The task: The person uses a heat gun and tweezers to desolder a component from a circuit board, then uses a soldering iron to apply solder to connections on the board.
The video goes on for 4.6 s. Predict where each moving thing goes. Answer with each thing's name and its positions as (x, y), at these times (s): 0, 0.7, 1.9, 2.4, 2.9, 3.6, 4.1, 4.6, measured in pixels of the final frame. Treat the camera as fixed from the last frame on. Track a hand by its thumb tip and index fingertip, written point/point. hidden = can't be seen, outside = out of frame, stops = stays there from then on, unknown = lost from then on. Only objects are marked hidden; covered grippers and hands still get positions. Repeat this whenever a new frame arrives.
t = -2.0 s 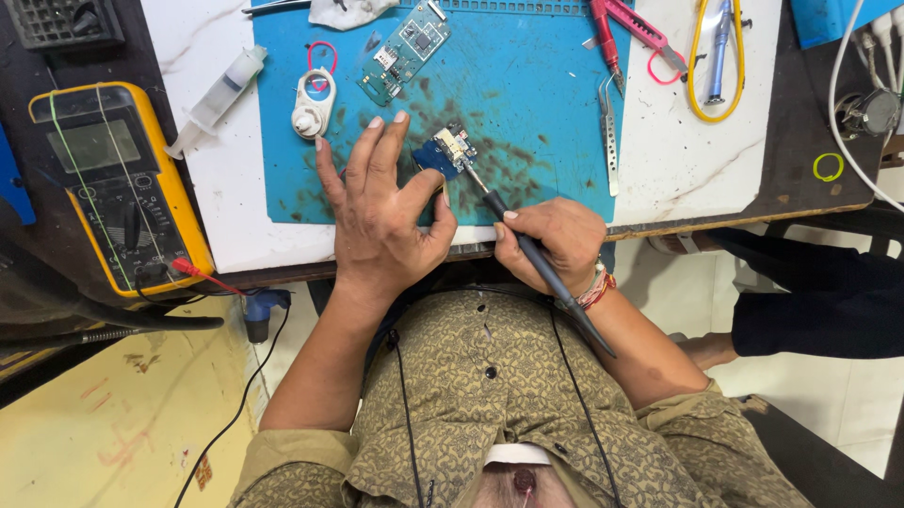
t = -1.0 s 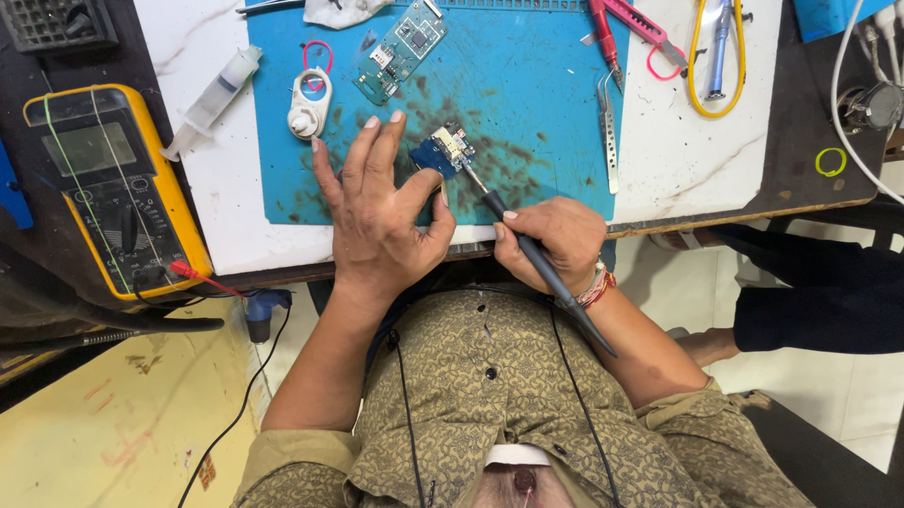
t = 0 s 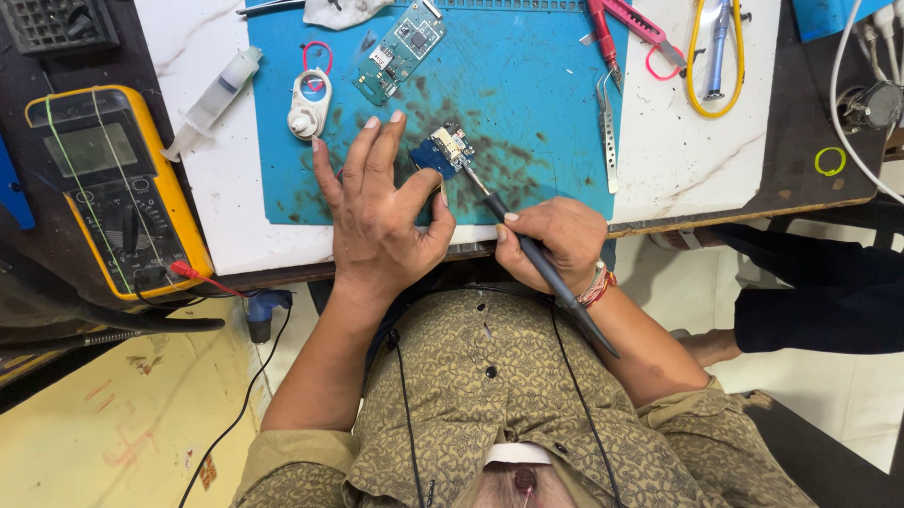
dark-handled soldering iron: (531, 251) (533, 254) (569, 138) (545, 119) stops
metal tweezers: (609, 134) (609, 134) hidden (609, 128) (695, 155) (681, 203) (621, 256) (588, 246)
flux syringe: (213, 99) (213, 99) (213, 99) (213, 99) (213, 99) (265, 107) (471, 204) (477, 207)
left hand: (441, 197)/(431, 189) (440, 196)/(432, 185) (440, 200)/(428, 179) (438, 198)/(425, 180) (412, 189)/(399, 168) (282, 126)/(258, 98) (477, 204)/(467, 183) (480, 202)/(472, 182)
right hand: (502, 223)/(512, 221) (505, 226)/(515, 224) (558, 136)/(549, 97) (605, 139)/(622, 132) (657, 204)/(691, 152) (637, 186)/(660, 171) (572, 250)/(587, 230) (539, 236)/(554, 221)

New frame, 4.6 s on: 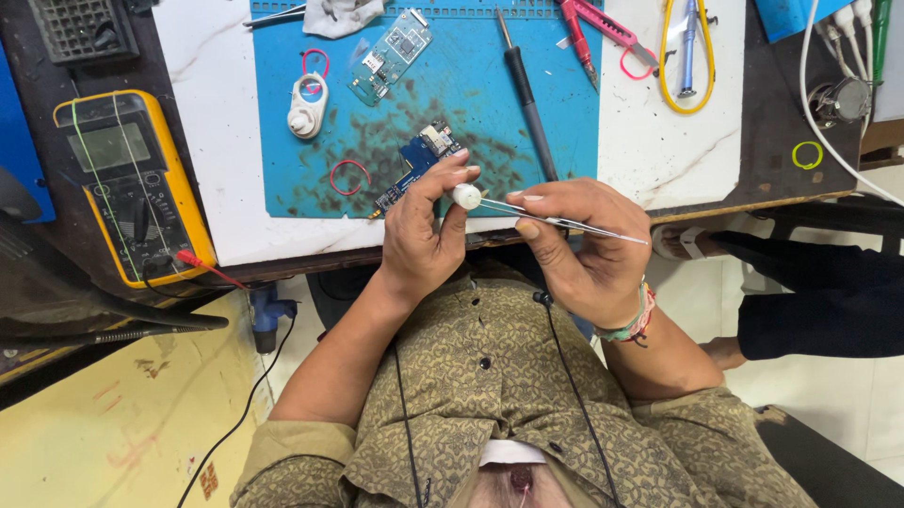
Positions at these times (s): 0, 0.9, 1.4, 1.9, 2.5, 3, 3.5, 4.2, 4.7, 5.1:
dark-handled soldering iron: (534, 121) (534, 121) (534, 121) (534, 121) (534, 121) (534, 121) (534, 121) (534, 121) (543, 123) (682, 129)
metal tweezers: (562, 222) (565, 228) (573, 216) (498, 187) (487, 184) (484, 189) (483, 191) (609, 81) stops
flux syringe: (465, 196) (409, 160) (377, 138) (342, 149) (326, 158) (326, 158) (326, 158) (315, 160) (234, 120) (234, 120)
right hand: (519, 217)/(531, 200) (519, 219)/(531, 205) (538, 211)/(548, 195) (476, 184)/(481, 169) (466, 176)/(471, 167) (464, 181)/(465, 169) (466, 186)/(466, 175) (547, 168)/(568, 140) (560, 162)/(537, 139) (602, 189)/(659, 144)

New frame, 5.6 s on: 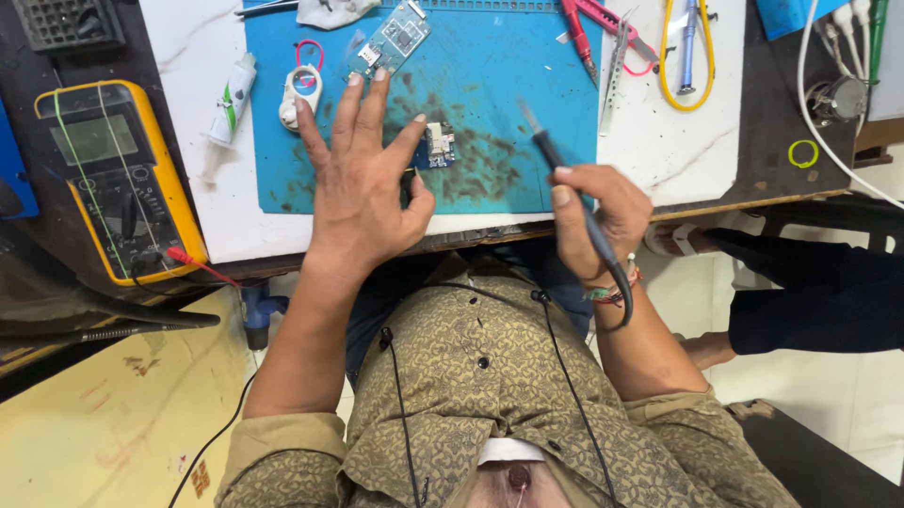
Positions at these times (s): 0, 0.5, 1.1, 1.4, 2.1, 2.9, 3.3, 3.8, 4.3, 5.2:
dark-handled soldering iron: (579, 205) (538, 229) (532, 226) (533, 227) (532, 227) (528, 228) (535, 230) (532, 233) (530, 238) (515, 234)
left hand: (418, 184)/(416, 124) (428, 190)/(418, 184) stops
right hand: (559, 184)/(567, 158) (499, 210)/(509, 199) (493, 209)/(502, 197) (492, 210)/(503, 198) (493, 209)/(504, 199) (491, 210)/(504, 202) (508, 206)/(522, 191) (506, 218)/(517, 207) (498, 211)/(512, 203) (486, 213)/(501, 208)

